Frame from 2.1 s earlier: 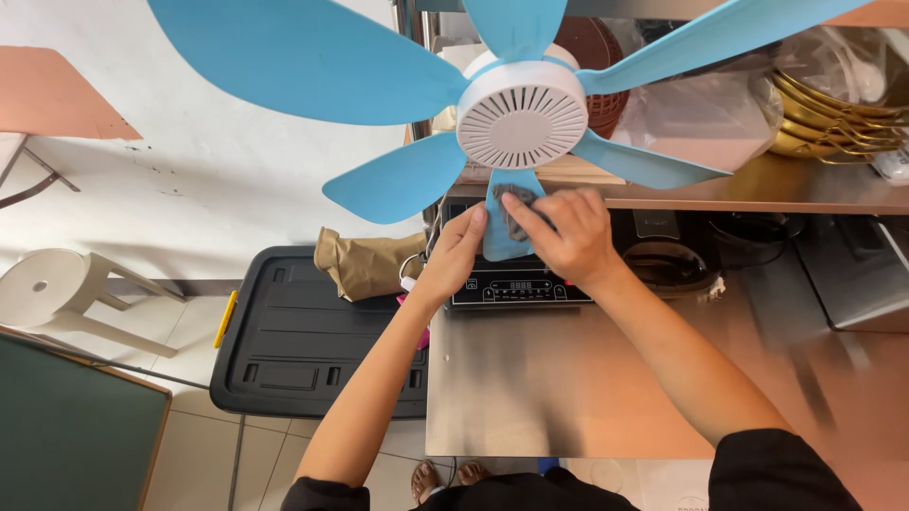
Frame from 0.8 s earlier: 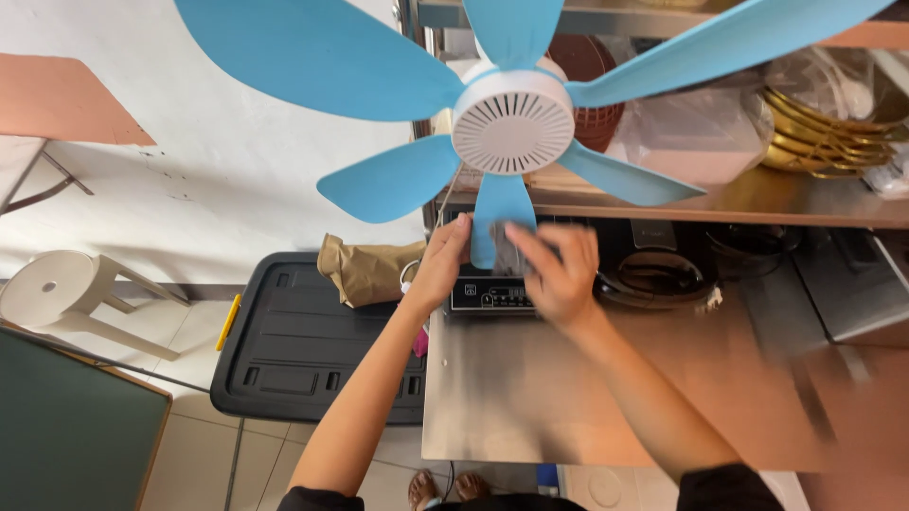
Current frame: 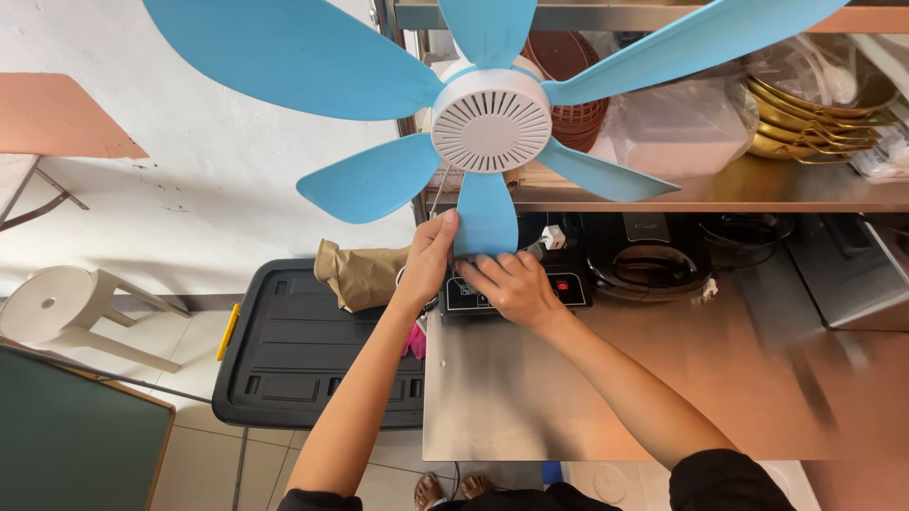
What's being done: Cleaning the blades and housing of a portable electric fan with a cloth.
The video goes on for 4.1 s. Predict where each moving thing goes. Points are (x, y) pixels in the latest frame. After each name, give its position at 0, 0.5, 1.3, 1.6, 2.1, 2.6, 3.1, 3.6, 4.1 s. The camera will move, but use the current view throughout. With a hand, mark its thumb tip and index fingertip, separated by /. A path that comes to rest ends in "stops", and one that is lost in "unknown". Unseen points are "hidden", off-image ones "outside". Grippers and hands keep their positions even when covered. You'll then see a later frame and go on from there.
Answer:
blue-bladed fan with white hub: (491, 128) (488, 131) (486, 121) (484, 118) (492, 116) (484, 119) (484, 115) stops
small dark gray cloth: (490, 265) (535, 315) (556, 244) (522, 263) (496, 183) (506, 205) (495, 237) (475, 196) (480, 229)
left hand: (451, 212)/(470, 234) (424, 216)/(430, 181) (495, 207)/(486, 185) (448, 188)/(444, 150) (455, 153)/(472, 136) (457, 152)/(467, 162) (455, 151)/(471, 143) (454, 156)/(467, 167) (453, 151)/(472, 156)
right hand: (480, 275)/(461, 261) (555, 321)/(535, 294) (571, 243)/(569, 220) (535, 261)/(528, 239) (501, 191)/(474, 162) (523, 212)/(495, 191) (511, 245)/(487, 226) (490, 186)/(468, 167) (498, 229)/(468, 210)

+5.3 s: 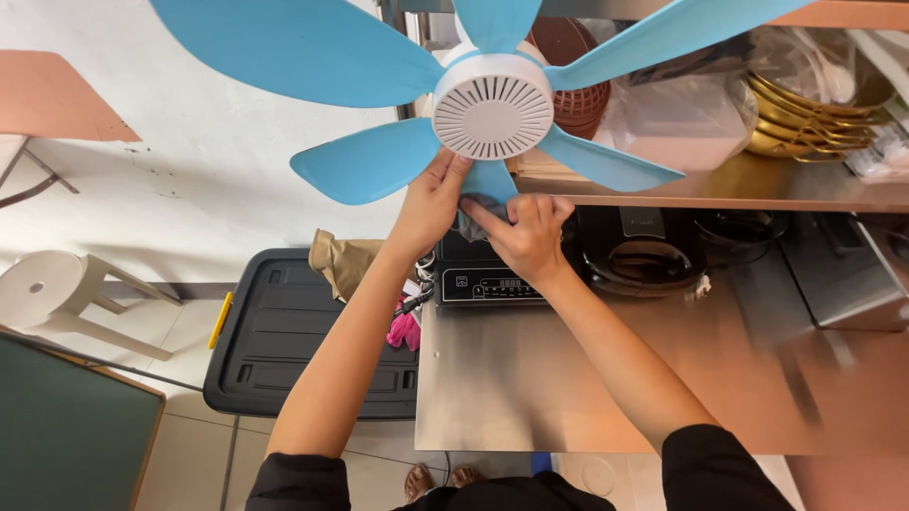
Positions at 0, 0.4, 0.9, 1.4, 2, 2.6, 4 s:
small dark gray cloth: (479, 219) (485, 230) (492, 211) (502, 236) (536, 250) (501, 222) (498, 307)
left hand: (465, 154)/(480, 142) (465, 152)/(481, 141) (461, 154)/(471, 138) (462, 155)/(475, 152) (459, 156)/(471, 145) (480, 170)/(466, 132) (468, 185)/(449, 150)
right hand: (492, 219)/(467, 205) (495, 236)/(473, 221) (507, 215)/(489, 197) (521, 240)/(505, 219) (558, 237)/(554, 215) (509, 178)/(490, 158) (525, 261)/(476, 253)

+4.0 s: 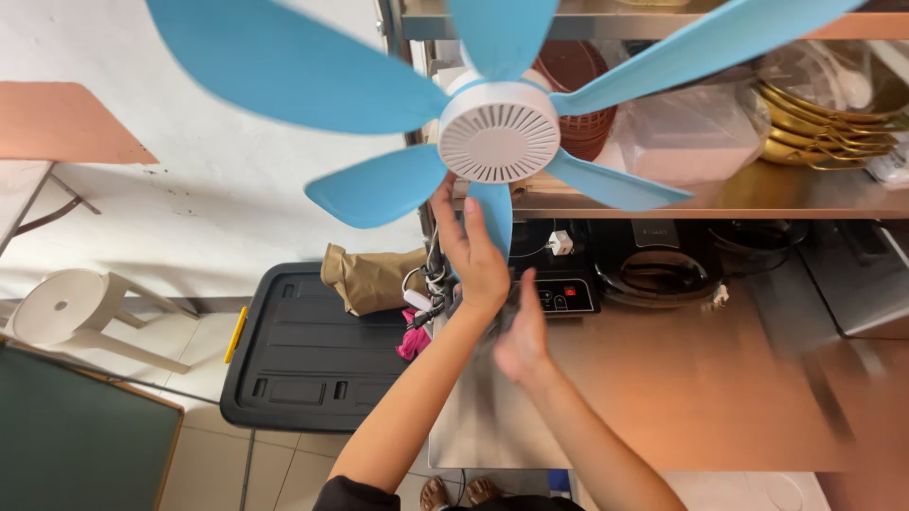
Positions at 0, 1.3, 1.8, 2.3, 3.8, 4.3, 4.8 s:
blue-bladed fan with white hub: (498, 138) (434, 162) hidden hidden hidden hidden hidden
small dark gray cloth: (503, 318) hidden outside hidden hidden hidden hidden
left hand: (468, 201)/(450, 167) (523, 407)/(512, 433) outside outside unknown

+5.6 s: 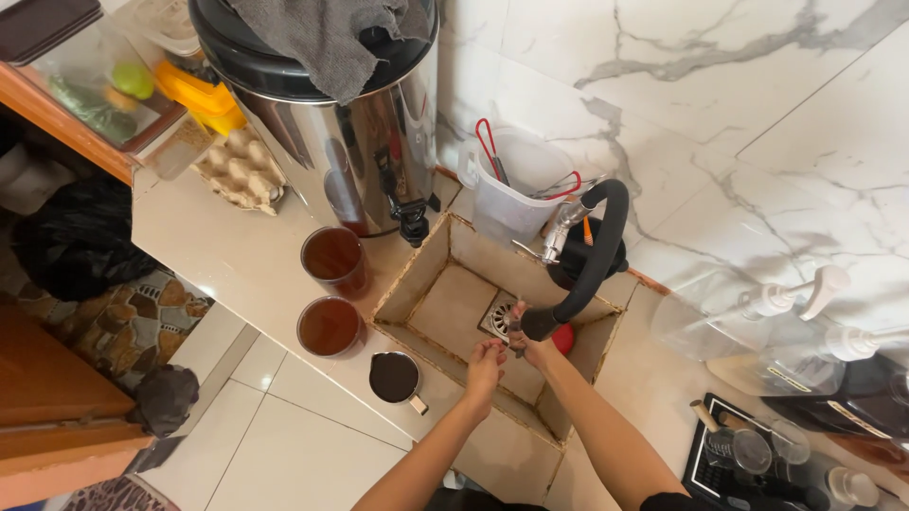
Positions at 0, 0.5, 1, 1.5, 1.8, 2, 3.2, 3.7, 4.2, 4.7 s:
left hand: (495, 347)/(501, 343) (500, 355)/(508, 353) (504, 356)/(512, 353) (507, 358)/(513, 356) (501, 364)/(504, 358) (491, 358)/(493, 352) (518, 308)/(512, 307) (502, 309)/(487, 310) (512, 316)/(513, 321) (516, 306)/(526, 318)
right hand: (517, 306)/(518, 314) (517, 313)/(510, 304) (533, 301)/(525, 291) (540, 303)/(535, 305) (531, 311)/(529, 308) (533, 308)/(531, 312) (535, 325)/(529, 311) (538, 323)/(535, 311) (548, 313)/(543, 313) (535, 311)/(531, 304)

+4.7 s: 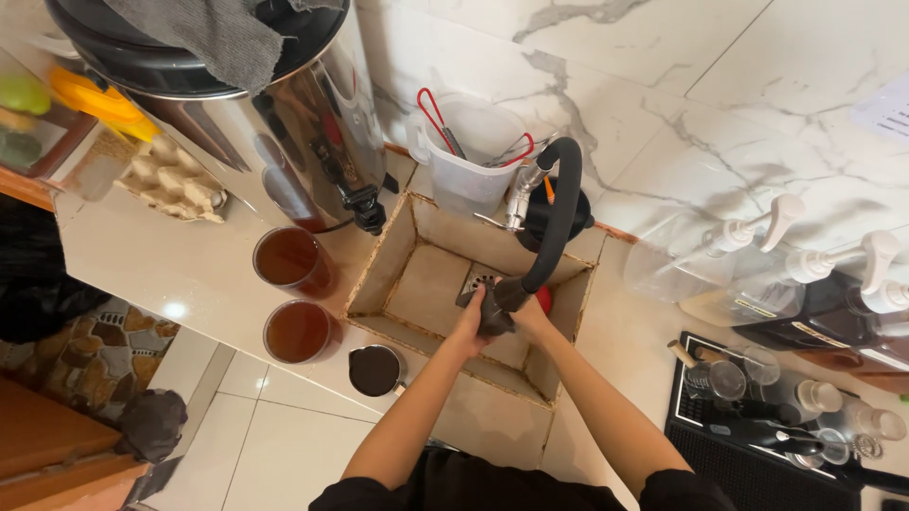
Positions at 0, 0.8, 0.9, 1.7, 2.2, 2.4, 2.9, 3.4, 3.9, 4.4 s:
small dark gray cloth: (489, 309) (484, 309) (498, 310) (497, 302) (487, 310) (493, 312) (485, 303) (476, 307) (484, 326) (478, 326)
left hand: (481, 288)/(494, 298) (461, 319)/(439, 293) (477, 323)/(454, 289) (507, 316)/(502, 295) (482, 276)/(486, 286) (477, 278)/(491, 289) (481, 266)/(494, 264) (452, 298)/(472, 301) (475, 310)/(481, 315) (466, 303)/(484, 303)
right hand: (499, 292)/(495, 285) (516, 295)/(510, 288) (506, 299)/(502, 297) (531, 289)/(519, 291) (483, 282)/(467, 291) (488, 284)/(475, 288) (506, 281)/(482, 276) (486, 290)/(480, 286) (486, 282)/(488, 310) (484, 299)/(471, 302)

